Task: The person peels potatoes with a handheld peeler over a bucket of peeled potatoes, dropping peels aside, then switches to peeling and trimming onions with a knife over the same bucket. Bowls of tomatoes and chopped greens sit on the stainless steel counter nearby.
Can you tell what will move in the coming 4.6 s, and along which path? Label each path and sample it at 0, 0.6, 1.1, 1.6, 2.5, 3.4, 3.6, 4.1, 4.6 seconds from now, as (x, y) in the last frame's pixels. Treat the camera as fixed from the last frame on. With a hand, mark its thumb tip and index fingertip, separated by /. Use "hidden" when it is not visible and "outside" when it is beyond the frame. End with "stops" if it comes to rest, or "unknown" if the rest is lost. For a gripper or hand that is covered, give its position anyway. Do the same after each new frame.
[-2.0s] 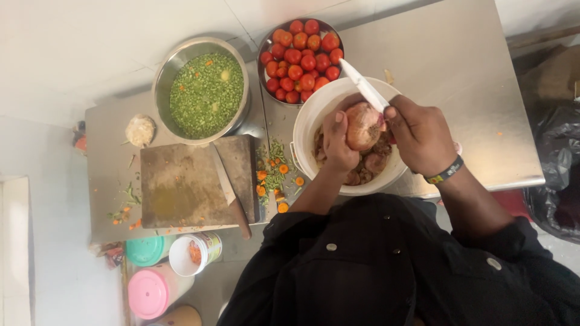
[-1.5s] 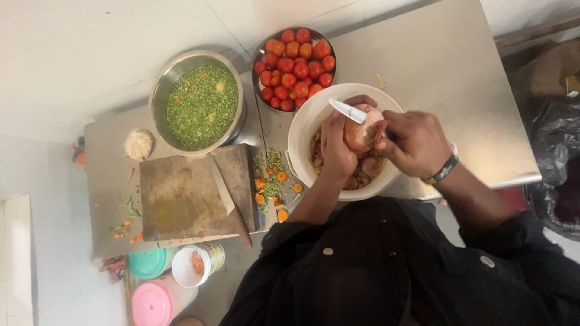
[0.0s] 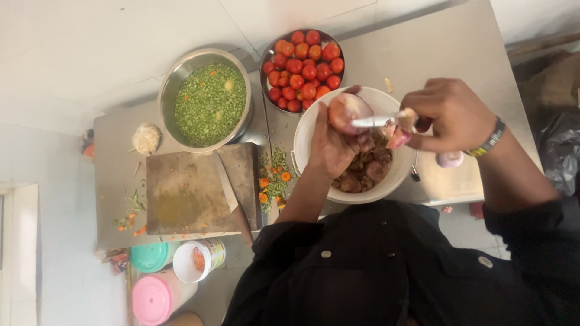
large red onion: (350, 113) (348, 110) (367, 136) (356, 145) (378, 125) (379, 123) (385, 121) (385, 117) (380, 131)
red-handled knife: (403, 120) (385, 119) (399, 130) (394, 145) (404, 130) (410, 128) (418, 123) (409, 128) (399, 136)
left hand: (316, 103)/(357, 93) (327, 126)/(345, 99) (380, 154)/(365, 110) (362, 169)/(339, 109) (370, 146)/(359, 111) (369, 141)/(355, 107) (377, 139)/(361, 107) (378, 137)/(368, 108) (368, 147)/(369, 112)
right hand: (405, 139)/(407, 121) (389, 125)/(392, 133) (393, 138)/(398, 136) (394, 149)/(395, 158) (379, 129)/(397, 111) (375, 138)/(397, 110) (382, 137)/(403, 109) (408, 110)/(392, 112) (390, 125)/(390, 123)

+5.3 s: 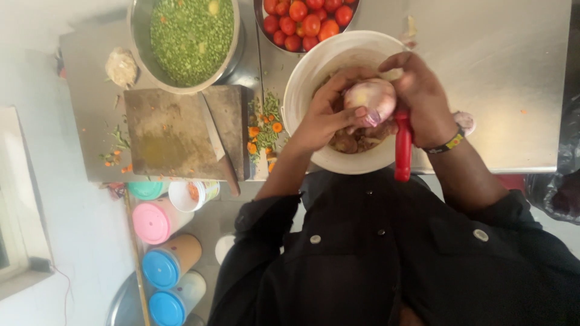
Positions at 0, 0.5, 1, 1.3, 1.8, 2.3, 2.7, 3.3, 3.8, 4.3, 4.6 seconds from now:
large red onion: (370, 101) (333, 97) (336, 96) (334, 93) (335, 90) (341, 94) (328, 84) (346, 87) (339, 88) (340, 93) (327, 85)
red-handled knife: (404, 100) (380, 87) (372, 94) (369, 115) (368, 104) (372, 98) (370, 134) (381, 104) (371, 109) (375, 100) (370, 133)
left hand: (367, 110)/(370, 69) (308, 81)/(336, 68) (318, 82)/(340, 71) (306, 73)/(334, 64) (304, 79)/(328, 60) (347, 106)/(332, 70) (302, 84)/(323, 56) (328, 70)/(340, 54) (311, 72)/(330, 58) (316, 70)/(337, 61) (300, 71)/(320, 53)
right hand: (410, 72)/(385, 76) (382, 93)/(372, 101) (348, 125)/(372, 88) (349, 128)/(370, 106) (351, 117)/(370, 96) (353, 113)/(368, 89) (358, 150)/(373, 129) (362, 118)/(381, 96) (359, 116)/(373, 101) (358, 114)/(368, 94) (355, 149)/(364, 127)

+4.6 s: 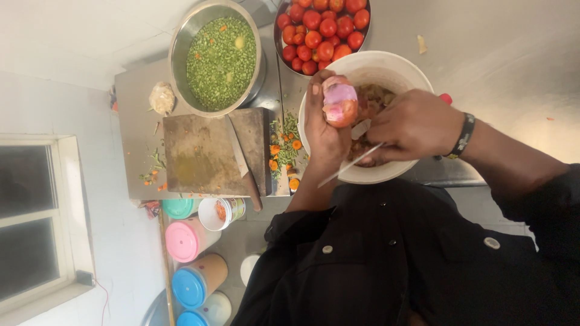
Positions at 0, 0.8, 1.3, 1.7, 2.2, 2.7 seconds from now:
large red onion: (339, 101) (356, 113) (354, 108) (360, 112) (352, 114) (350, 114)
red-handled knife: (382, 144) (404, 104) (401, 112) (398, 103) (404, 91) (392, 123)
left hand: (313, 90)/(332, 74) (342, 92)/(363, 86) (340, 91)/(357, 82) (348, 91)/(365, 85) (332, 96)/(355, 85) (329, 96)/(350, 85)
right hand: (368, 160)/(376, 139) (388, 127)/(405, 100) (382, 128)/(397, 108) (377, 128)/(390, 93) (378, 126)/(405, 91) (369, 136)/(379, 109)

